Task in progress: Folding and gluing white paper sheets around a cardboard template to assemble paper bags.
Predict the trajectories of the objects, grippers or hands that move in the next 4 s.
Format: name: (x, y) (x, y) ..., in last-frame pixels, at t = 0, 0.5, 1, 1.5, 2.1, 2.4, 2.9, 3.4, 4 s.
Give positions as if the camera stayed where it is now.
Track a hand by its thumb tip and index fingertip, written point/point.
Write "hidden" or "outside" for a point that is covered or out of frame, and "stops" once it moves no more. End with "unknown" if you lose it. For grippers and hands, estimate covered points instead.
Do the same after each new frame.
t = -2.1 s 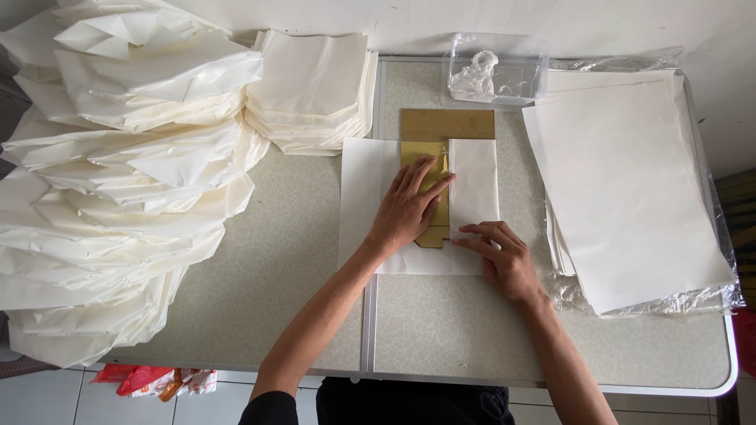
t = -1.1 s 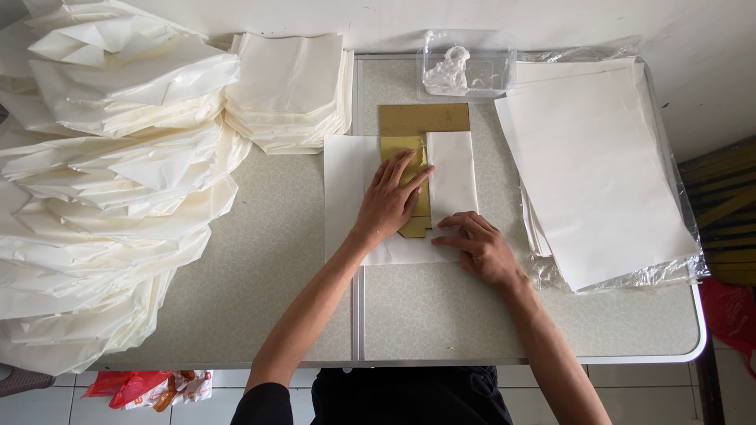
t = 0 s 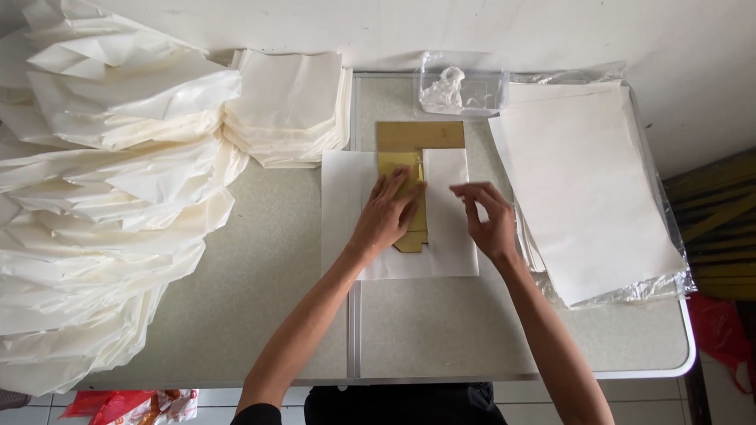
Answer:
white paper sheet (paper bag): (400, 216) (400, 214) (410, 213) (427, 212) stops
left hand: (416, 204)/(427, 184) (351, 178)/(330, 174) (359, 167)/(355, 171) (426, 168)/(424, 171) (424, 181)/(428, 174) (419, 157)/(415, 146) (418, 152)/(413, 152) (406, 150)/(412, 141) (411, 187)/(412, 154)
right hand: (470, 196)/(453, 189) (456, 181)/(448, 161) (454, 185)/(449, 161) (452, 183)/(452, 158) stops

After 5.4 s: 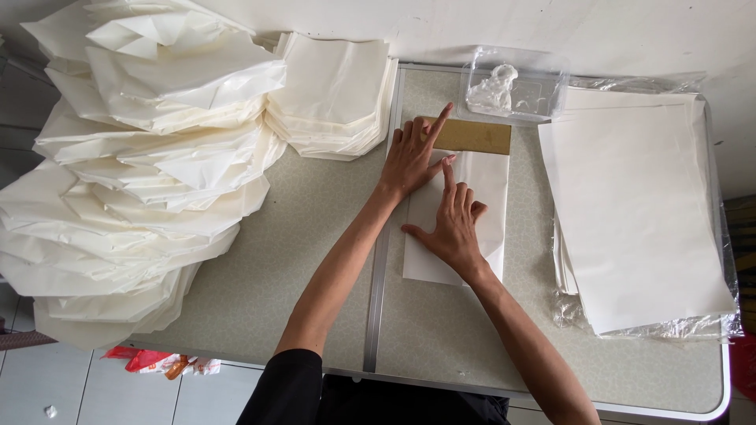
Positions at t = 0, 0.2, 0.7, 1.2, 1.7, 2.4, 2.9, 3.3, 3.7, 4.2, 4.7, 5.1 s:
left hand: (453, 156)/(450, 107) (453, 158)/(450, 109) (452, 156)/(451, 114) (469, 152)/(463, 126) (469, 151)/(463, 125) (469, 159)/(467, 126) (469, 173)/(470, 127) (468, 172)/(464, 130) (469, 191)/(462, 166) (465, 221)/(470, 191) (444, 314)/(477, 287) (448, 210)/(457, 184)
right hand: (401, 231)/(448, 163) (396, 243)/(443, 168) (419, 260)/(478, 189) (456, 171)/(526, 101) (465, 195)/(518, 134) (476, 155)/(508, 110) (463, 209)/(497, 153) (457, 275)/(494, 213) (495, 211)/(517, 166) (481, 169)/(481, 130) (481, 168)/(502, 128) (494, 168)/(500, 146)

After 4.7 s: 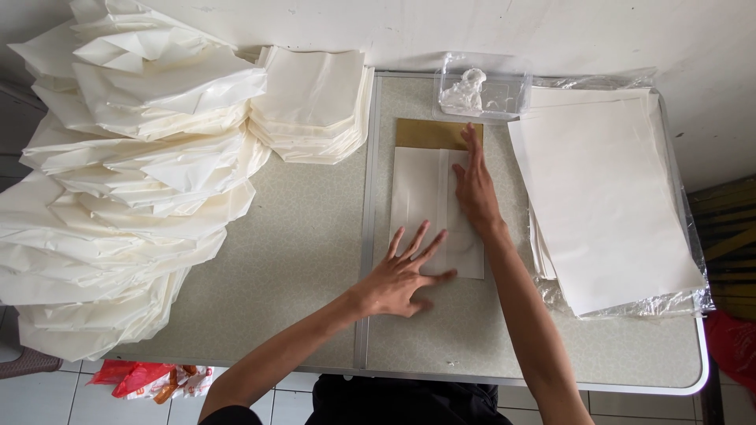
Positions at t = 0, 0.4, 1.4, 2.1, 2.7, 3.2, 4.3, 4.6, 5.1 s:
white paper sheet (paper bag): (438, 213) (436, 212) (432, 205) (429, 207) (444, 192) (444, 169) (454, 159) (462, 155) (427, 199)
brown cardboard template: (438, 135) (438, 135) (445, 119) (435, 121) (465, 105) (450, 77) (471, 68) (489, 62) (403, 120)
left hand: (429, 304)/(459, 276) (428, 204)/(434, 179) (412, 151)/(390, 131) (396, 155)/(392, 148) (413, 180)/(407, 167) (402, 163)/(404, 150) (407, 212)/(416, 191) (382, 251)/(403, 242) (420, 183)/(425, 168)
right hand: (456, 163)/(472, 124) (469, 162)/(472, 141) (491, 156)/(519, 128) (477, 162)/(511, 132) (501, 155)/(534, 137) (496, 163)/(522, 138) (501, 160)/(524, 139) (508, 159)/(528, 140) (467, 176)/(483, 142)

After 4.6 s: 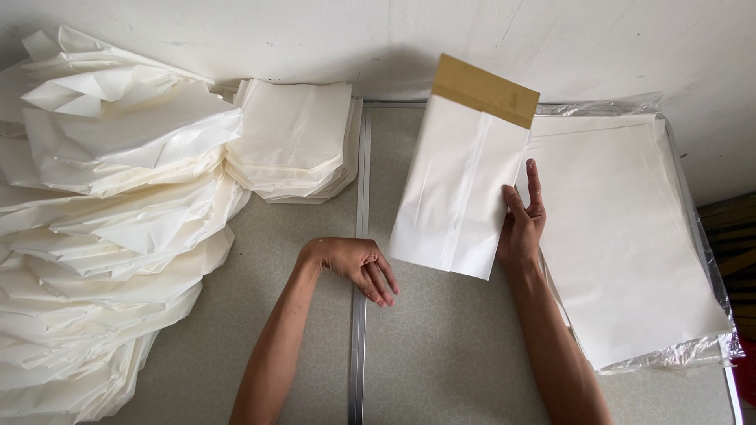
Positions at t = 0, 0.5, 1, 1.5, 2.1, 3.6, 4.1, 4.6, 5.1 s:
white paper sheet (paper bag): (459, 188) (423, 238) (409, 261) (410, 262) (412, 265) (413, 264) (417, 262) (416, 261) (408, 260)
brown cardboard template: (484, 91) (394, 154) (394, 172) (398, 177) (400, 179) (404, 179) (410, 178) (409, 177) (395, 176)
left hand: (376, 305)/(399, 292) (416, 233)/(420, 215) (420, 226)/(419, 217) (416, 228)/(422, 217) (444, 205)/(450, 199) (443, 205)/(455, 196) (419, 170)/(429, 153) (407, 169)/(422, 149) (395, 174)/(416, 166)
right hand: (510, 193)/(530, 171) (466, 213)/(482, 175) (452, 223)/(453, 180) (452, 209)/(479, 172) (450, 231)/(479, 162) (468, 361)/(440, 241) (365, 271)/(381, 194) (369, 328)/(382, 232) (414, 218)/(430, 206)

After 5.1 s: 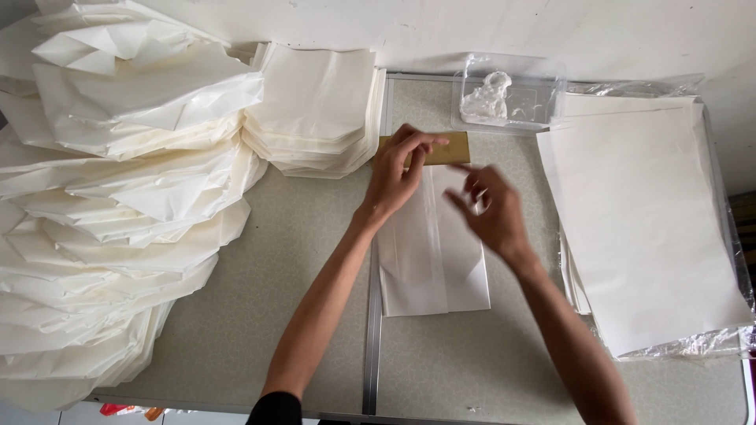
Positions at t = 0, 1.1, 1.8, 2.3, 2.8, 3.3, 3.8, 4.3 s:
left hand: (422, 148)/(445, 141) (425, 214)/(423, 200) (393, 248)/(400, 255) (407, 260)/(419, 251) (405, 262)/(422, 253) (406, 264)/(418, 257) (380, 246)/(386, 256) (381, 243)/(386, 254)
right hand: (438, 195)/(456, 184) (454, 220)/(449, 191) (473, 255)/(465, 214) (448, 259)/(437, 227) (458, 258)/(442, 219) (462, 268)/(439, 216) (478, 256)/(461, 215) (462, 302)/(435, 248)

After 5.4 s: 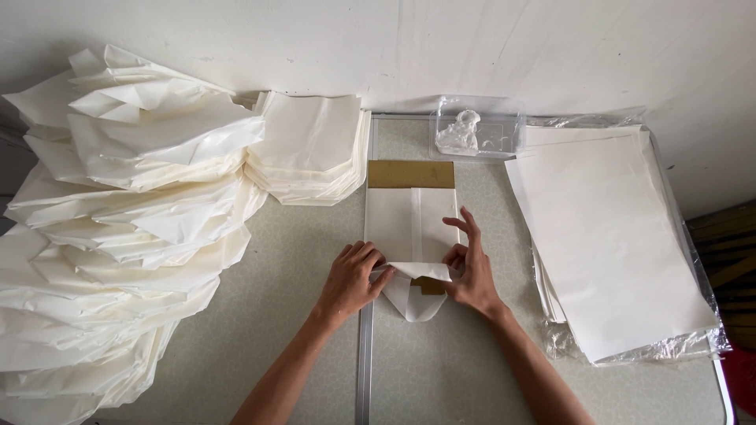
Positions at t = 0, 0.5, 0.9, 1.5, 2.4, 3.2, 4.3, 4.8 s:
left hand: (394, 269)/(382, 267) (402, 258)/(384, 264) (414, 245)/(414, 247) (422, 246)/(420, 249) (426, 248)/(427, 240) (425, 246)/(427, 236) (403, 267)/(401, 207) (412, 238)/(402, 202)
right hand: (437, 279)/(465, 206) (445, 267)/(454, 207) (444, 260)/(444, 221) (447, 255)/(425, 238) (451, 250)/(443, 220) (457, 246)/(456, 210) (440, 254)/(465, 207) (420, 236)/(453, 184)

